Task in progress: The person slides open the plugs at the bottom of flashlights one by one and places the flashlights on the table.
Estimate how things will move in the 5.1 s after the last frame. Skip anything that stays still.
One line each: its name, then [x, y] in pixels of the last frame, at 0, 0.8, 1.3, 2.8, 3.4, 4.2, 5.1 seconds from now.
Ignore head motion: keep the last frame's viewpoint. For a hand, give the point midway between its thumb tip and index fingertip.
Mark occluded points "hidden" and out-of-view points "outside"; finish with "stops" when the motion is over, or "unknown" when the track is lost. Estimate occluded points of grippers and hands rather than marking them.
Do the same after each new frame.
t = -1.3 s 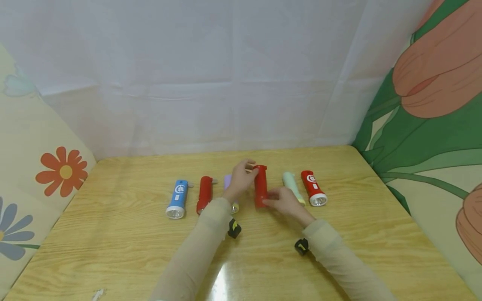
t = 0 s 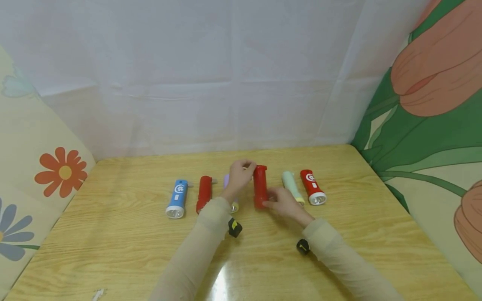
left hand: [258, 164] [259, 167] [260, 169] [257, 171] [257, 173] [259, 177] [261, 181]

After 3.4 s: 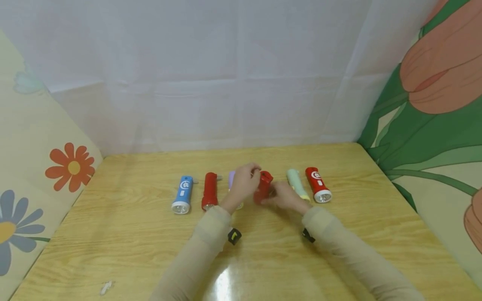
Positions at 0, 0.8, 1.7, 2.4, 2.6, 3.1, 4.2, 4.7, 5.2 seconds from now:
left hand: [262, 170] [264, 175] [266, 178] stops

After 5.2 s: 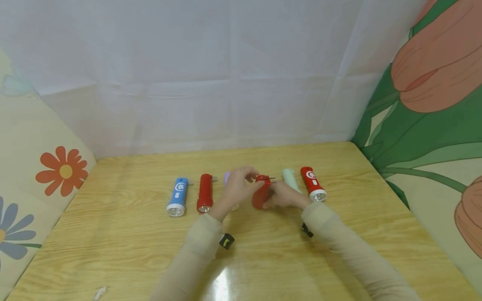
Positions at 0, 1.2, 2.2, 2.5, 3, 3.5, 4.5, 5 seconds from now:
left hand: [263, 180] [265, 182] [263, 176] [262, 174] [263, 172] [264, 173] [261, 168] [259, 169]

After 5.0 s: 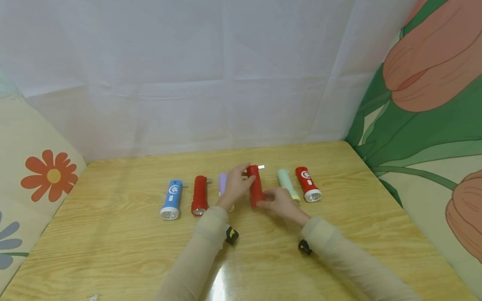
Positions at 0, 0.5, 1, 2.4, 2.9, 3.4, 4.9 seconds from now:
left hand: [254, 170] [254, 172] [255, 175] [257, 177] [257, 175] [257, 174] [276, 169]
right hand: [259, 201] [257, 201] [258, 201] [261, 200] [268, 197] [281, 194] [302, 194]

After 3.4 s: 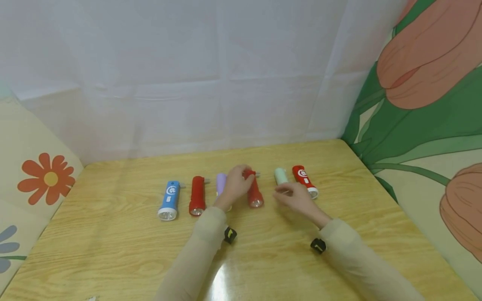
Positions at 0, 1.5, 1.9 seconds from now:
left hand: [254, 173] [272, 168] unknown
right hand: [277, 193] [298, 192] unknown

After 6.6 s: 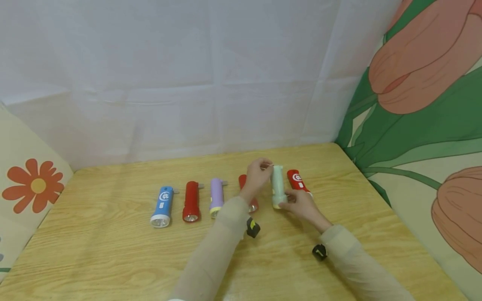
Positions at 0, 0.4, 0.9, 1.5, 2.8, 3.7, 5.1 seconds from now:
left hand: [275, 166] [275, 165] [277, 165] [279, 168] [280, 174] [285, 180] [288, 180]

